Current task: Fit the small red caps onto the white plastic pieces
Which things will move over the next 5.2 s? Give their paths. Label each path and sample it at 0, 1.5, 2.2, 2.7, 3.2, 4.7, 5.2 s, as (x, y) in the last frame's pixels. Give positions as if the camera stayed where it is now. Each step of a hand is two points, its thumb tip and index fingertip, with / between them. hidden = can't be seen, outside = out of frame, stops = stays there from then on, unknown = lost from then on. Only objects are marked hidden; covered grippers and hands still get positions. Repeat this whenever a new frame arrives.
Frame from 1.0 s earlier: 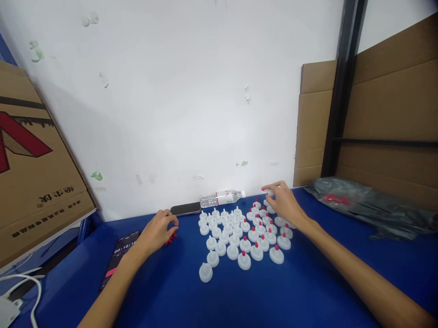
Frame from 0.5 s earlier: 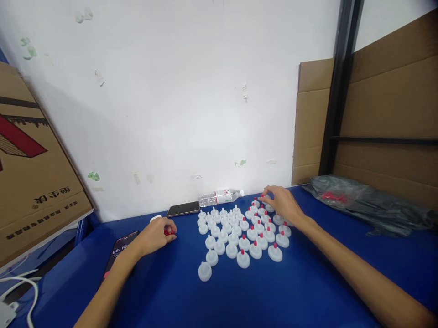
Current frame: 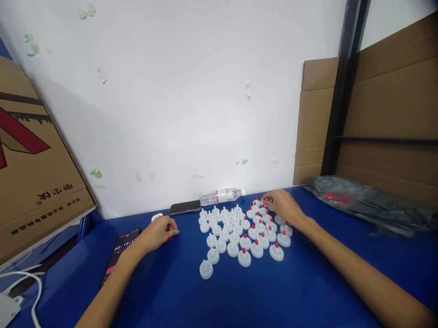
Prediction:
white plastic piece: (206, 270) (207, 270) (222, 233) (221, 232) (220, 241) (262, 188) (269, 196)
small red cap: (169, 228) hidden hidden (215, 227) (217, 228) (257, 184) (264, 192)
left hand: (180, 231)/(175, 236) (207, 266)/(213, 266) (215, 226)/(219, 225) (217, 229)/(220, 230) (217, 245)/(227, 226) unknown
right hand: (265, 200)/(263, 201) (261, 190)/(255, 189) (221, 241)/(216, 224) (225, 238)/(216, 226) (221, 247)/(214, 234) (261, 190)/(260, 186) (267, 193)/(266, 194)

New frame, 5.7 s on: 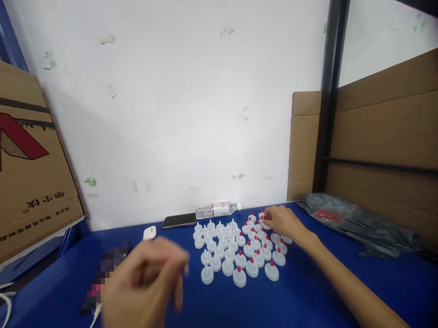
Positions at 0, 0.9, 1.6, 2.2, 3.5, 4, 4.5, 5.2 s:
white plastic piece: hidden hidden (235, 227) (237, 229) (227, 244) (224, 245) (223, 248) (216, 241)
small red cap: hidden hidden (178, 238) hidden hidden (216, 243) (217, 248) hidden
left hand: (173, 264)/(180, 265) (168, 235)/(164, 243) (172, 240)/(176, 234) (180, 233)/(181, 236) (209, 246)/(221, 240) (212, 246)/(219, 238) (213, 249)/(215, 258) (208, 239)/(210, 251)
right hand: (267, 220)/(267, 220) (237, 230)/(234, 234) (236, 228)/(232, 231) (234, 230)/(233, 225) (228, 252)/(218, 243) (227, 251)/(220, 246) (231, 254)/(221, 256) (229, 250)/(217, 256)

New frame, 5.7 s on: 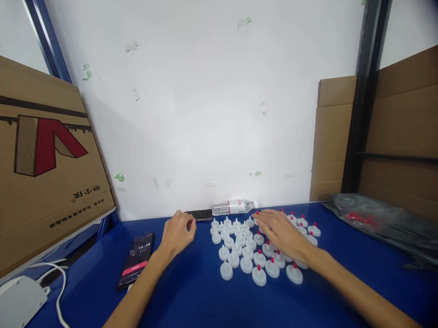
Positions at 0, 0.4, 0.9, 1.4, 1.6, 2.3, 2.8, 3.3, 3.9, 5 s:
white plastic piece: hidden hidden hidden hidden (248, 225) (252, 211) (237, 236) (238, 237) (235, 246) (254, 220)
small red cap: hidden hidden hidden hidden hidden (210, 225) (228, 231) (233, 234) hidden hidden
left hand: (194, 220)/(193, 228) (190, 219)/(196, 225) (185, 229)/(186, 233) (185, 233)/(186, 239) (190, 227)/(189, 232) (210, 226)/(211, 228) (228, 230)/(228, 231) (233, 234)/(234, 237) (240, 250)/(251, 253) (185, 231)/(184, 233)
right hand: (258, 222)/(251, 217) (256, 229)/(248, 222) (256, 227)/(249, 225) (250, 223)/(246, 222) (251, 223)/(246, 224) (250, 215)/(246, 215) (239, 246)/(237, 247) (239, 246)/(240, 248) (240, 250)/(238, 257) (252, 213)/(251, 217)

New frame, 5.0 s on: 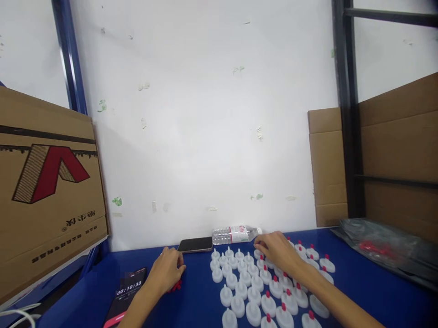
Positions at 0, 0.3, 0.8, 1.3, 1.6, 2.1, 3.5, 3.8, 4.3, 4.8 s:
white plastic piece: hidden (250, 259) (241, 260) (231, 268) (236, 265) (232, 273) hidden hidden hidden hidden
left hand: (182, 265)/(181, 268) (181, 263)/(184, 267) (206, 255)/(209, 254) (222, 267)/(233, 261) (224, 269)/(236, 268) (218, 271)/(230, 276) (182, 274)/(178, 279) (184, 278)/(180, 285) (184, 277)/(183, 278) (184, 277)/(182, 281)
right hand: (257, 243)/(256, 248) (246, 247)/(246, 253) (243, 263)/(237, 263) (237, 278)/(234, 282) (241, 276)/(237, 273) (242, 274)/(238, 285) (247, 268)/(235, 259) (253, 251)/(244, 252) (257, 266)/(256, 269) (253, 263)/(252, 261)

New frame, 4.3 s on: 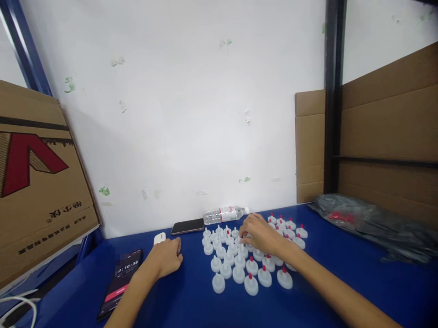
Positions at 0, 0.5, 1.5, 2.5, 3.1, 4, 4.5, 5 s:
white plastic piece: (244, 237) (241, 236) (240, 227) (236, 231) (229, 242) (228, 245) (222, 248) (218, 254)
small red cap: hidden hidden hidden (172, 256) (191, 252) (223, 246) (218, 252) (221, 248)
left hand: (177, 254)/(177, 255) (177, 254)/(176, 258) (165, 276)/(176, 272) (180, 263)/(177, 267) (220, 249)/(226, 245) (223, 249)/(223, 252) (224, 257)/(222, 231) (224, 265)/(227, 265)
right hand: (242, 239)/(241, 241) (239, 236)/(238, 235) (239, 228)/(236, 229) (234, 233)/(231, 233) (230, 245)/(225, 242) (227, 246)/(225, 246) (223, 253)/(220, 254) (220, 264)/(216, 262)

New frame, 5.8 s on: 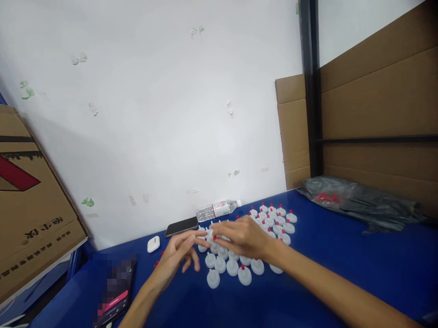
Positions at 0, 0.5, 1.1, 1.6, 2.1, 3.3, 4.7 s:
white plastic piece: (220, 239) (231, 224) hidden hidden hidden hidden hidden
small red cap: (214, 238) (227, 220) hidden hidden hidden hidden hidden
white plastic piece: hidden hidden hidden (236, 236) (229, 232) (221, 236) (212, 238)
small red cap: hidden hidden hidden hidden hidden (190, 254) (211, 241)
left hand: (196, 235)/(207, 237) (159, 262)/(147, 273) (169, 269)/(158, 285) (168, 264)/(160, 279) (168, 275)/(163, 285) (189, 260)/(193, 257) (212, 244)/(205, 222)
right hand: (217, 240)/(215, 237) (229, 223)/(229, 220) (231, 228)/(231, 225) (232, 241)/(234, 238) (228, 226)/(230, 229) (220, 237)/(218, 238) (214, 240)/(210, 240)

